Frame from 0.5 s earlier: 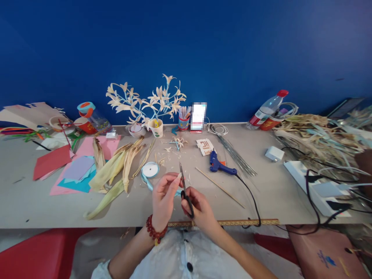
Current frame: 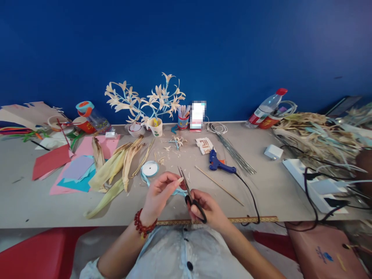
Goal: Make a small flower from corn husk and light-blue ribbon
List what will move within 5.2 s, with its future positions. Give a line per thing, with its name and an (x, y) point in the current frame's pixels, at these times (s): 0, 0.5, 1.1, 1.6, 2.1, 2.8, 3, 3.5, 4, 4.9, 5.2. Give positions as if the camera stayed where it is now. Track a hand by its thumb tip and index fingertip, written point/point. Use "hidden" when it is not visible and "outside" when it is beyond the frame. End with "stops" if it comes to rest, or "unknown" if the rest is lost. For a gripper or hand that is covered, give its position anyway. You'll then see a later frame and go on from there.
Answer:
black-handled scissors: (189, 195) (191, 196) (202, 182) (202, 180) (193, 197) stops
narrow corn husk strip: (180, 181) (180, 182) (187, 191) (183, 169) (180, 168) (176, 167) (176, 167) (175, 166) (174, 165) (179, 164) (180, 164)
right hand: (193, 207)/(195, 205) (192, 207)/(198, 206) (190, 194)/(195, 185) (187, 189)/(193, 184) (191, 210)/(199, 207) (186, 207)/(196, 205) (186, 207)/(197, 205) (189, 208)/(198, 206) stops

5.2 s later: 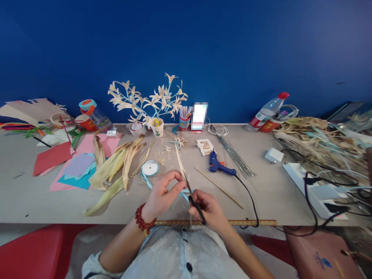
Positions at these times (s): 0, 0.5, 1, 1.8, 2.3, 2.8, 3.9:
black-handled scissors: (191, 197) (192, 197) (192, 196) (192, 197) (193, 197) (195, 191) (199, 177)
narrow corn husk strip: (180, 164) (179, 163) (178, 163) (179, 162) (179, 162) (182, 161) (200, 160)
right hand: (189, 210)/(198, 207) (189, 209)/(199, 207) (189, 208)/(201, 206) (191, 209)/(198, 208) (192, 209)/(199, 207) (191, 196)/(202, 199) (187, 187)/(192, 182)

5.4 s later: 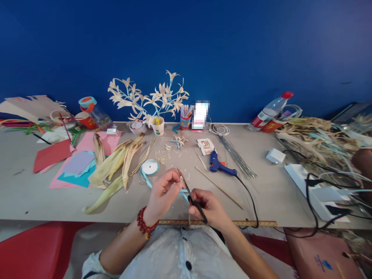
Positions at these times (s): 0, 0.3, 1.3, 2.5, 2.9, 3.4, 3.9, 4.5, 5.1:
black-handled scissors: (191, 197) (191, 197) (196, 194) (201, 184) (200, 182) (198, 187) stops
small corn husk petal: (182, 181) (182, 181) (177, 182) (177, 188) (179, 187) (184, 176) (180, 171) (182, 172) (183, 172)
left hand: (182, 183)/(179, 188) (182, 182)/(179, 189) (178, 184)/(176, 186) (172, 183)/(172, 187) (175, 183)/(175, 186) (180, 171)/(179, 173) (178, 167)/(179, 170) (180, 173)/(181, 177) (181, 172)/(182, 176)
right hand: (189, 211)/(197, 208) (190, 211)/(198, 207) (193, 204)/(204, 203) (196, 191)/(202, 192) (204, 189)/(210, 189) (204, 190)/(205, 186) (184, 171)/(182, 173) (184, 174)/(185, 176) (186, 174)/(185, 175)

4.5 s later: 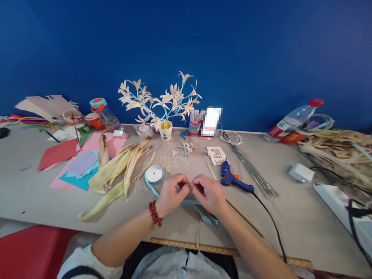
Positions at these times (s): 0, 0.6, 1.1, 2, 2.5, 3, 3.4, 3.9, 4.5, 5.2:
right hand: (192, 186)/(193, 188) (194, 186)/(194, 188) (195, 185)/(194, 187) (195, 185)/(194, 187) (196, 185)/(196, 187) (194, 186)/(194, 183) (198, 184)/(197, 186) (198, 182)/(197, 185) (204, 177)/(204, 179) (194, 185)/(192, 183)

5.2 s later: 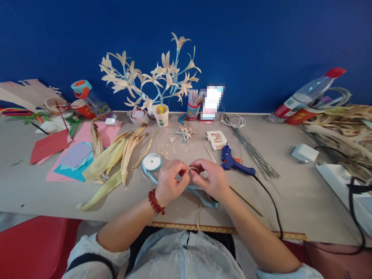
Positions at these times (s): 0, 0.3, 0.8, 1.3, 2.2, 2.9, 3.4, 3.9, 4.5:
small corn husk petal: (192, 168) (190, 168) (190, 170) (189, 169) (190, 176) (193, 178) (192, 179) (193, 175) (188, 182)
left hand: (186, 171)/(187, 176) (184, 171)/(185, 175) (186, 171)/(186, 176) (184, 170)/(183, 175) (182, 175)/(191, 171) (186, 178)/(194, 174) (178, 173)/(184, 170) (179, 169)/(182, 165) (189, 181)/(184, 183)
right hand: (192, 171)/(191, 170) (200, 165)/(199, 167) (192, 171)/(192, 172) (200, 168)/(197, 165) (195, 180)/(196, 179) (196, 181)/(199, 182) (195, 181)/(198, 183) (194, 178)/(198, 181) (194, 183)/(193, 183)

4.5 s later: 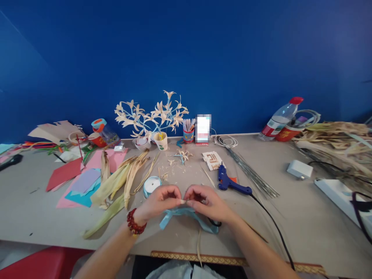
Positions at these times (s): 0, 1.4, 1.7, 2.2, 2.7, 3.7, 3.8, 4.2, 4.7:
narrow corn husk strip: (208, 177) (208, 177) (208, 177) (208, 177) (208, 177) (188, 194) (187, 195) (185, 200) (181, 189)
left hand: (183, 199)/(179, 202) (161, 159)/(165, 158) (183, 196)/(186, 197) (187, 215)/(187, 215) (189, 212)/(188, 212) (185, 190)/(184, 193) (185, 189)/(185, 190) (183, 192)/(181, 193) (182, 196)/(182, 195)
right hand: (188, 202)/(188, 202) (201, 180)/(199, 184) (224, 165)/(221, 168) (213, 175)/(214, 176) (208, 177)/(208, 179) (184, 196)/(190, 196) (185, 194)/(190, 197) (184, 197)/(186, 202) (184, 197)/(185, 204)

